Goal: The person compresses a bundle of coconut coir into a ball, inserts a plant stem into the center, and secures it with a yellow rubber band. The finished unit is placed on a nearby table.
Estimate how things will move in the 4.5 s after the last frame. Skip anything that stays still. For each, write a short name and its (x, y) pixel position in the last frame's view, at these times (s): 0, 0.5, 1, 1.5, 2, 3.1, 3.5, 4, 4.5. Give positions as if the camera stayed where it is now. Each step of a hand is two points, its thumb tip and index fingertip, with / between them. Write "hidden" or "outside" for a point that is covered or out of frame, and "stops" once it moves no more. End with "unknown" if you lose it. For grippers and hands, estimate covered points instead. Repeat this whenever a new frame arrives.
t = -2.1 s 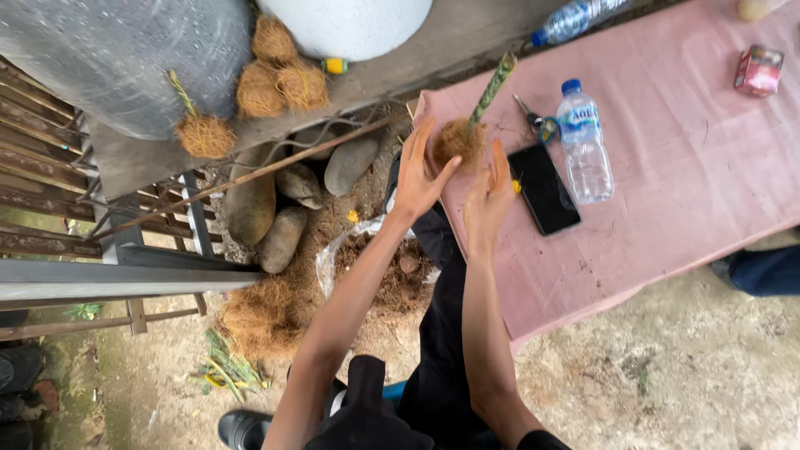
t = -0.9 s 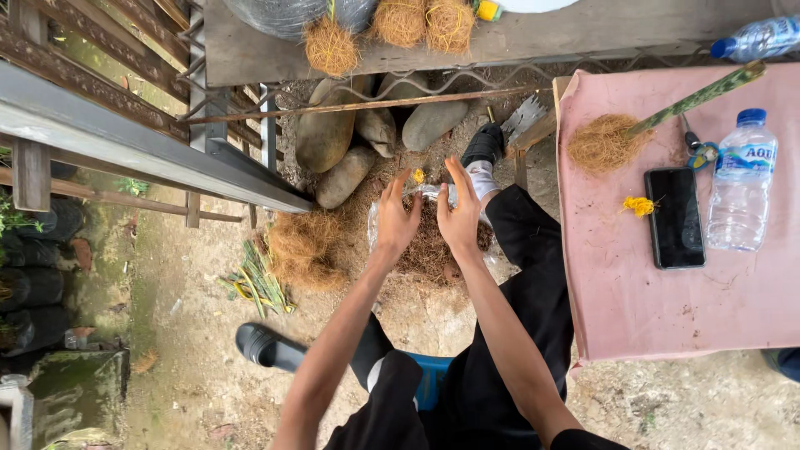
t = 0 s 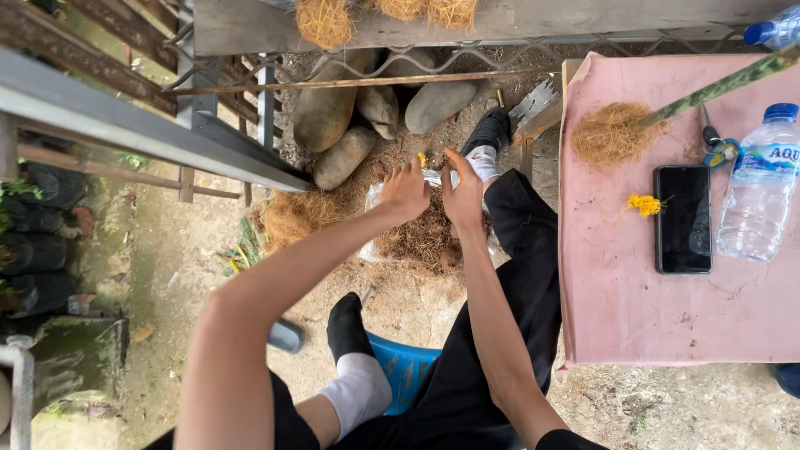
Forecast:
tangled yellow string bundle: (421, 159) (421, 159) (422, 160) (410, 161) (412, 148) (420, 124) (431, 141) (420, 154) (397, 161)
left hand: (428, 182)/(418, 153) (424, 188)/(409, 164) (419, 172)/(409, 154) (412, 164)/(398, 157) (417, 142)/(412, 134) (386, 138)/(390, 130) (413, 163)/(406, 151) (387, 161)/(382, 165) (345, 160)/(348, 158)
right hand: (438, 151)/(441, 124) (422, 164)/(437, 144) (405, 160)/(406, 138) (404, 143)/(396, 129) (407, 140)/(404, 123) (483, 152)/(488, 142) (453, 176)/(467, 145) (482, 174)/(482, 165) (487, 181)/(483, 178)

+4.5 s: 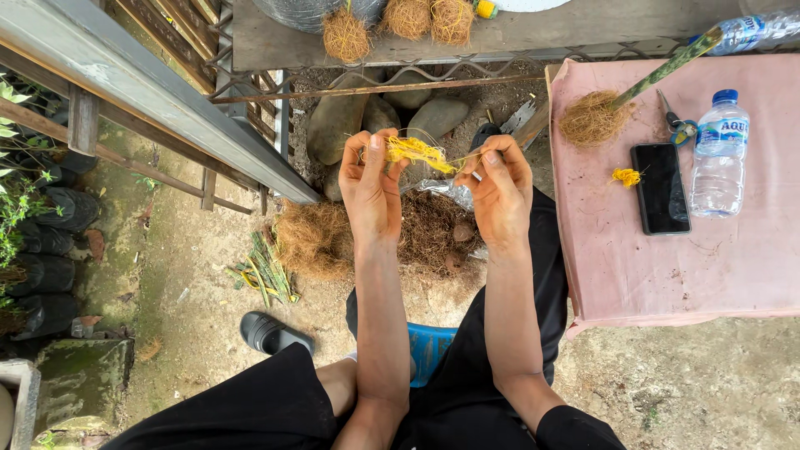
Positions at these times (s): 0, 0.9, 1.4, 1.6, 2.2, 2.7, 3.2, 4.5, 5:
tangled yellow string bundle: (412, 150) (421, 167) (375, 156) (361, 159) (363, 157) (400, 147) (358, 158) (392, 164) (420, 174)
left hand: (373, 141)/(375, 141) (441, 166)/(438, 152) (369, 144)/(367, 143) (348, 147)/(349, 142) (339, 146)/(344, 141) (381, 147)/(378, 137) (344, 150)/(331, 129) (380, 146)/(392, 160) (422, 152)/(430, 165)
right hand: (492, 153)/(488, 152) (467, 162)/(463, 153) (496, 153)/(490, 149) (490, 152)/(481, 157) (454, 172)/(466, 138) (446, 172)/(443, 168) (510, 150)/(497, 157) (552, 161)/(531, 181) (531, 218)/(496, 120)

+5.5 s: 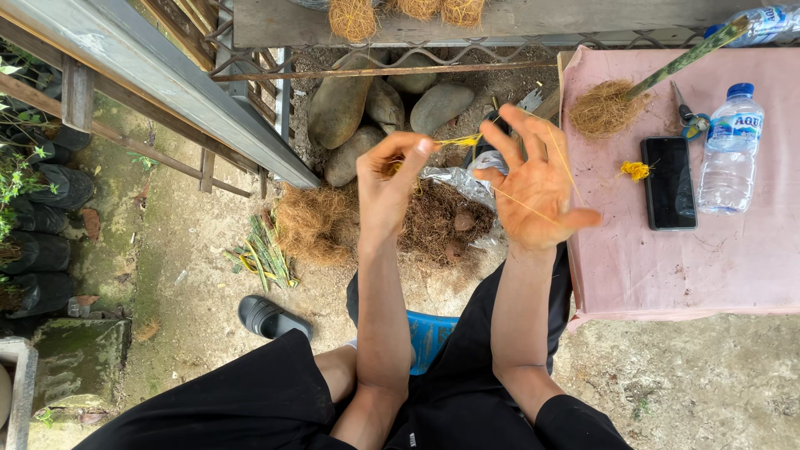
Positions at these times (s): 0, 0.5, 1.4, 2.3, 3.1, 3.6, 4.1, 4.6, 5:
tangled yellow string bundle: (406, 155) (391, 162) (433, 168) (406, 171) (435, 174) (434, 174) (424, 170) (430, 177) (430, 178)
left hand: (426, 148)/(433, 146) (384, 127)/(398, 141) (422, 155)/(431, 172) (425, 142)/(408, 162) (464, 173)/(464, 163) (465, 174)/(464, 164) (453, 166)/(450, 157) (465, 177)/(464, 165) (469, 176)/(459, 159)
right hand: (595, 214)/(534, 118) (653, 180)/(575, 99) (459, 181)/(465, 152) (494, 162)/(491, 161) (502, 162)/(504, 161) (478, 171)/(482, 164) (501, 163)/(502, 158) (479, 170)/(485, 161) (480, 170)/(492, 160)

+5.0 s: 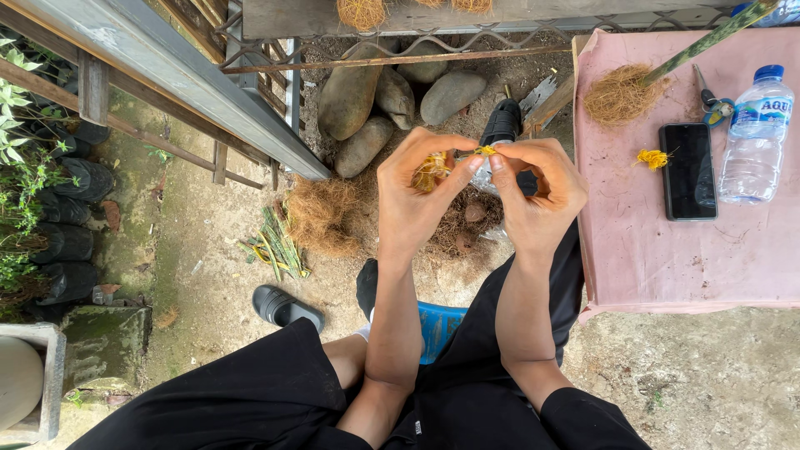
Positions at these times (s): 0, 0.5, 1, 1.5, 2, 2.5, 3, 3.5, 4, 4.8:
tangled yellow string bundle: (440, 166) (438, 160) (424, 155) (393, 153) (415, 160) (410, 157) (441, 162) stops
left hand: (480, 163)/(469, 146) (465, 150)/(464, 141) (446, 143)/(448, 139) (370, 124)/(383, 126) (402, 133)/(414, 132) (390, 125)/(396, 124) (469, 160)/(467, 142) (460, 151)/(462, 143) (453, 145)/(457, 145) (459, 149)/(463, 143)
right hand: (491, 157)/(503, 147) (491, 160)/(504, 152) (523, 154)/(526, 148) (527, 148)/(526, 132) (442, 183)/(442, 154) (476, 163)/(476, 148) (478, 159)/(486, 134) (491, 153)/(504, 133) (493, 155)/(489, 140) (480, 155)/(482, 149)

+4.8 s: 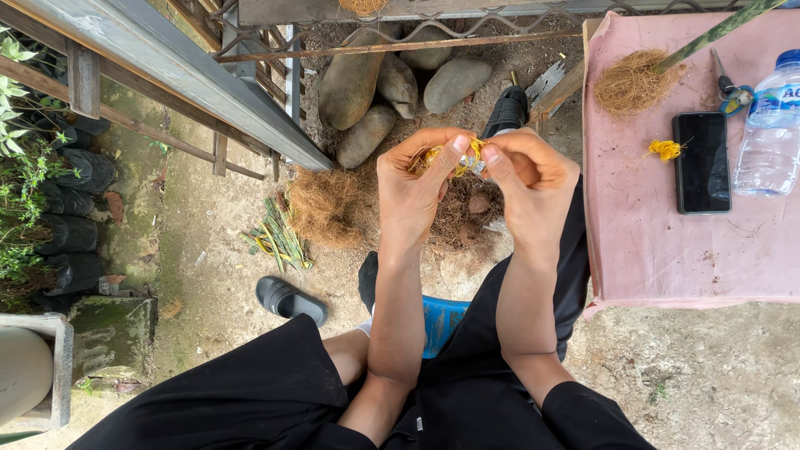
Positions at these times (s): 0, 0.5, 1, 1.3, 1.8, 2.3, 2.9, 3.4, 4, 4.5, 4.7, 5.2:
tangled yellow string bundle: (444, 153) (447, 157) (474, 155) (454, 157) (455, 161) (451, 164) (453, 161) (449, 164) (489, 126) (491, 64) (484, 127) (464, 127)
left hand: (462, 142)/(467, 136) (479, 150)/(479, 139) (479, 153)/(486, 151) (477, 155)/(480, 151) (477, 157)/(480, 158) (480, 159)/(482, 155) (479, 161)/(481, 155) (477, 159)/(481, 152) (512, 122)/(514, 123) (511, 43)/(500, 66) (518, 70)/(538, 106) (482, 127)/(482, 92)
right hand: (485, 148)/(487, 142) (499, 148)/(499, 141) (530, 141)/(518, 137) (495, 155)/(505, 137) (496, 160)/(514, 150) (504, 154)/(512, 153) (494, 159)/(506, 155) (490, 165)/(504, 153) (532, 144)/(525, 141) (541, 146)/(562, 108) (505, 140)/(522, 102) (534, 132)/(522, 124)

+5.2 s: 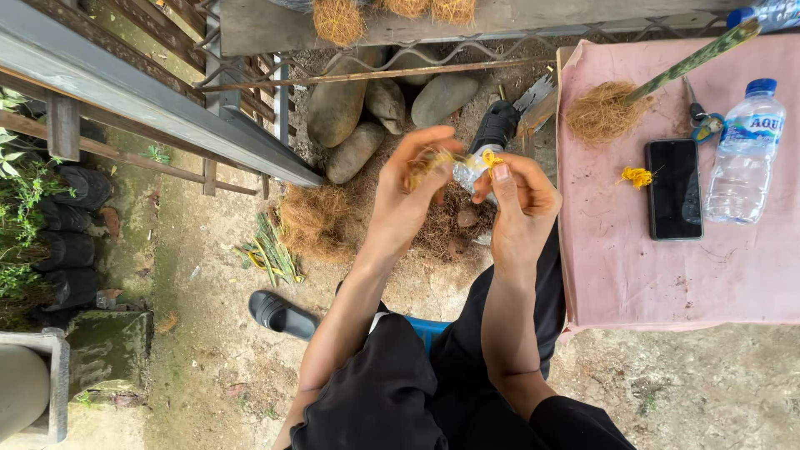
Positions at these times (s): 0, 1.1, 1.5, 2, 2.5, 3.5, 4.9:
tangled yellow string bundle: (435, 162) (411, 173) (410, 174) (414, 175) (424, 182) (395, 191) (312, 180)
left hand: (451, 164)/(452, 129) (409, 154)/(419, 159) (415, 160)/(424, 157) (416, 159)/(424, 159) (449, 175)/(454, 166) (375, 143)/(390, 168) (347, 165)/(338, 131)
right hand: (502, 168)/(492, 159) (501, 174)/(491, 190) (451, 187)/(479, 167) (461, 181)/(464, 171) (484, 173)/(475, 184) (525, 153)/(507, 160) (486, 174)/(479, 171)

